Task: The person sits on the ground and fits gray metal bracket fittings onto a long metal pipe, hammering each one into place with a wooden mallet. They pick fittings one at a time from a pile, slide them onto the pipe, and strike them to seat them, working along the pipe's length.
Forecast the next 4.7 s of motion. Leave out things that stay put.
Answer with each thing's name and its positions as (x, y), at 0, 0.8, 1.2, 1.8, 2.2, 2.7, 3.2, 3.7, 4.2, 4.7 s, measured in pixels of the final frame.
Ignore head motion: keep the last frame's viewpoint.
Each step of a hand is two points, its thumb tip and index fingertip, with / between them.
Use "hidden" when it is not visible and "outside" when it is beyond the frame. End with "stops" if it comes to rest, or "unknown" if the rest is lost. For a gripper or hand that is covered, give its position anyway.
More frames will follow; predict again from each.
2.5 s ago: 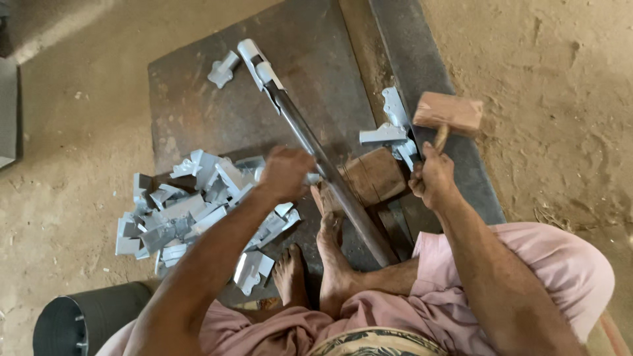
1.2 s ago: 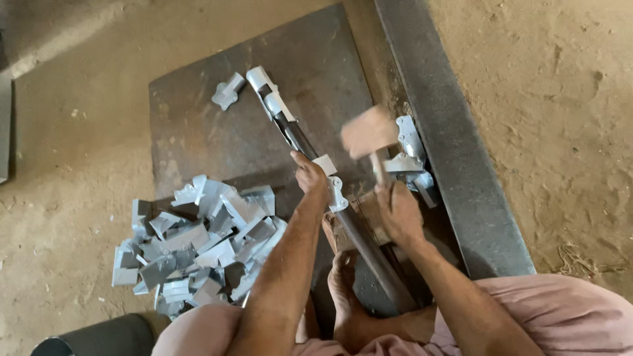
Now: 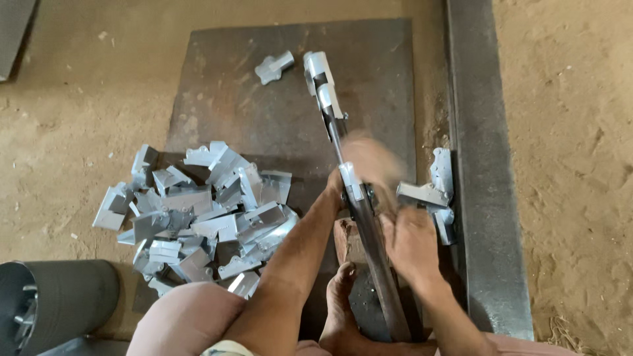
wooden mallet: (374, 166) (404, 181) (398, 178) (394, 179) (405, 174) (418, 193) (411, 198) (389, 193) (405, 191) (519, 164)
gray metal bracket: (352, 184) (321, 84) stops
gray metal bracket: (273, 187) (273, 187) (273, 187) (270, 174) (251, 137) (352, 166) (352, 167) (352, 161) (357, 171) (354, 172)
gray metal bracket: (316, 69) (310, 29) (301, 11) stops
gray metal bracket: (329, 104) (307, 48) (327, 31) stops
left hand: (346, 158)/(362, 165) (306, 84)/(295, 100) (256, 177)/(244, 172) (275, 175)/(255, 169) (257, 133)/(243, 133) (362, 152)/(337, 145) (358, 157)/(344, 151) (356, 156)/(333, 150) (353, 153)/(323, 158) (352, 154)/(330, 159)
right hand: (395, 216)/(403, 223) (401, 228)/(415, 223) (398, 223)/(408, 221) (397, 227)/(408, 233) (407, 220)/(412, 213) (434, 238)/(443, 245) (411, 241)/(422, 238) (409, 234)/(420, 239) (418, 240)/(421, 241) (454, 218)/(433, 234)

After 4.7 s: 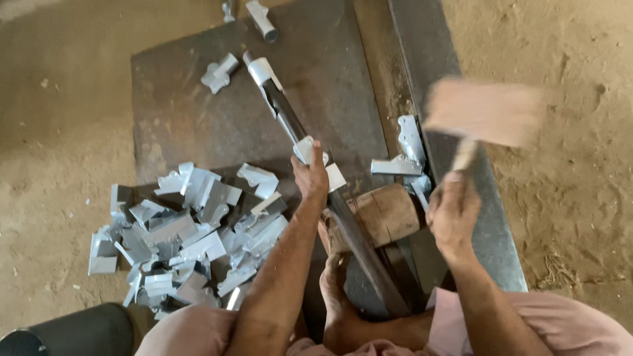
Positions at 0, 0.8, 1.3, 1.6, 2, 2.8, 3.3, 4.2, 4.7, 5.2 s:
wooden mallet: (482, 116) (366, 159) (420, 130) (393, 145) (429, 136) (390, 126) (353, 146) (413, 124) (342, 147) (386, 144)
gray metal bracket: (319, 164) (314, 166) (318, 175) (319, 178) (317, 177) (302, 184) (327, 179) (319, 178) (324, 170) (322, 172)
left hand: (318, 144)/(301, 152) (306, 146)/(328, 152) (298, 155)/(331, 148) (301, 155)/(332, 156) (320, 169)/(302, 142) (290, 155)/(286, 153) (294, 144)/(298, 165) (287, 149)/(311, 153) (313, 148)/(332, 147) (314, 157)/(335, 172)
right hand: (430, 184)/(415, 204) (408, 185)/(406, 195) (407, 184)/(398, 204) (400, 187)/(394, 205) (424, 178)/(408, 199) (390, 182)/(385, 193) (365, 196)/(374, 189) (381, 191)/(385, 186) (371, 203)/(387, 199) (395, 200)/(405, 198)

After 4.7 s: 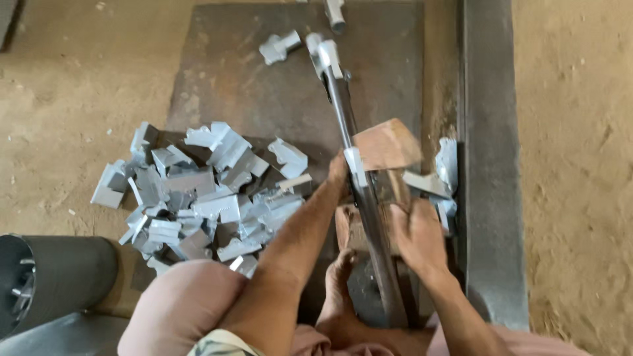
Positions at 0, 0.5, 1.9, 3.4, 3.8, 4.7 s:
wooden mallet: (387, 148) (422, 160) (445, 178) (404, 178) (394, 175) (404, 167)
gray metal bracket: (355, 168) (358, 168) (327, 41) stops
gray metal bracket: (288, 157) (288, 157) (356, 143) (355, 157) (351, 156) (351, 164)
left hand: (347, 144)/(365, 149) (349, 152)/(365, 173) (364, 132)/(338, 132) (362, 140)/(328, 144) (359, 140)/(336, 151) (344, 138)/(364, 147)
right hand: (400, 209)/(415, 210) (416, 216)/(423, 217) (427, 220)/(433, 215) (422, 224)/(427, 224) (427, 218)/(424, 222) (434, 203)/(420, 211)

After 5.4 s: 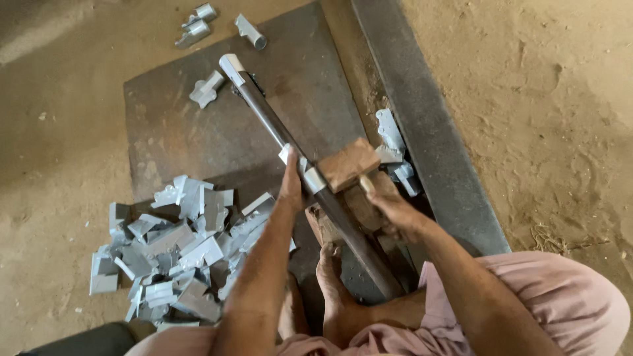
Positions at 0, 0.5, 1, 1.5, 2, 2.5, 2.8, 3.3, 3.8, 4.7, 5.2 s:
wooden mallet: (349, 166) (427, 140) (374, 129) (349, 140) (349, 129) (337, 137) (344, 137) (331, 134) (369, 148) (355, 152) (372, 121)
gray metal bracket: (303, 170) (296, 173) (294, 182) (315, 173) (312, 175) (307, 175) (307, 170) (312, 168) (305, 167) (250, 94) (250, 94)
gray metal bracket: (258, 207) (258, 207) (258, 207) (258, 207) (258, 207) (258, 207) (258, 207) (258, 207) (258, 207) (235, 191) (298, 150)
left hand: (289, 144)/(301, 149) (315, 188)/(323, 181) (287, 158)/(272, 159) (283, 145)/(288, 163) (277, 148)/(295, 160) (276, 151)/(300, 155) (283, 154)/(304, 158) (308, 148)/(320, 145) (309, 157)/(324, 170) (240, 200)/(241, 184) (302, 140)/(279, 110)
right hand: (372, 188)/(374, 204) (415, 166)/(408, 181) (374, 174)/(372, 187) (353, 188)/(365, 178) (360, 180)/(369, 182) (357, 186)/(366, 182) (355, 187)/(368, 183) (357, 189)/(364, 183) (379, 190)/(380, 190) (368, 194)/(370, 203) (385, 184)/(394, 183)

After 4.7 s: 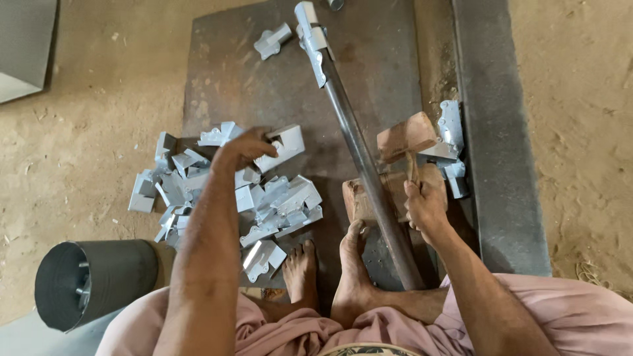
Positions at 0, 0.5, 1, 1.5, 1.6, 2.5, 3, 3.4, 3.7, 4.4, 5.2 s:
wooden mallet: (407, 138) (439, 108) (426, 159) (399, 153) (388, 144) (503, 117) (435, 127) (400, 148) (399, 151) (414, 138) (480, 125)
gray metal bracket: (280, 147) (352, 121) (351, 114) (349, 112) (353, 112) (356, 139) (353, 140) (352, 141) (351, 143) (350, 146) (315, 140)
left hand: (280, 158)/(284, 143) (356, 113)/(342, 76) (359, 103)/(343, 111) (360, 104)/(342, 115) (360, 105)/(342, 115) (362, 119)/(337, 132) (356, 120)/(346, 129) (350, 121)/(361, 132) (345, 121)/(366, 127) (352, 124)/(347, 125) (325, 132)/(313, 120)
right hand: (409, 184)/(408, 193) (435, 176)/(444, 178) (420, 185)/(424, 183) (408, 182)/(414, 181) (406, 186)/(421, 188) (464, 184)/(458, 188) (438, 173)/(429, 184) (426, 177)/(425, 168) (424, 178)/(419, 192) (432, 176)/(425, 191) (446, 162)/(439, 177)

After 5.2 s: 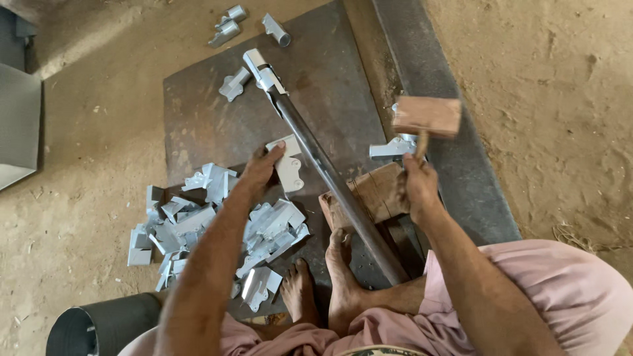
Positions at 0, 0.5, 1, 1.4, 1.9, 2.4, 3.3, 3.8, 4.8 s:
wooden mallet: (427, 119) (381, 105) (349, 131) (356, 131) (404, 112) (341, 125) (375, 151) (371, 151) (391, 171)
gray metal bracket: (254, 62) (254, 62) (254, 62) (254, 62) (254, 62) (254, 62) (238, 50) hidden hidden
gray metal bracket: (270, 83) (270, 83) (270, 83) (270, 83) (270, 83) (270, 83) (255, 62) (245, 42) hidden
gray metal bracket: (288, 163) (333, 165) (331, 170) (328, 169) (332, 158) (341, 155) (279, 81) (270, 71) (270, 71)
gray metal bracket: (238, 194) (238, 194) (238, 194) (238, 194) (238, 194) (238, 194) (238, 194) (241, 186) (314, 143)
left hand: (293, 155)/(282, 146) (314, 136)/(308, 151) (298, 137)/(312, 150) (296, 141)/(312, 151) (305, 143)/(330, 145) (327, 138)/(342, 134) (262, 101)/(266, 94) (247, 193)/(246, 191) (321, 128)/(308, 135)
right hand: (407, 158)/(405, 173) (382, 173)/(385, 174) (370, 173)/(379, 170) (367, 177)/(378, 178) (379, 170)/(384, 163) (371, 179)/(383, 174) (393, 192)/(406, 192) (389, 195)/(404, 196) (385, 195)/(389, 185)

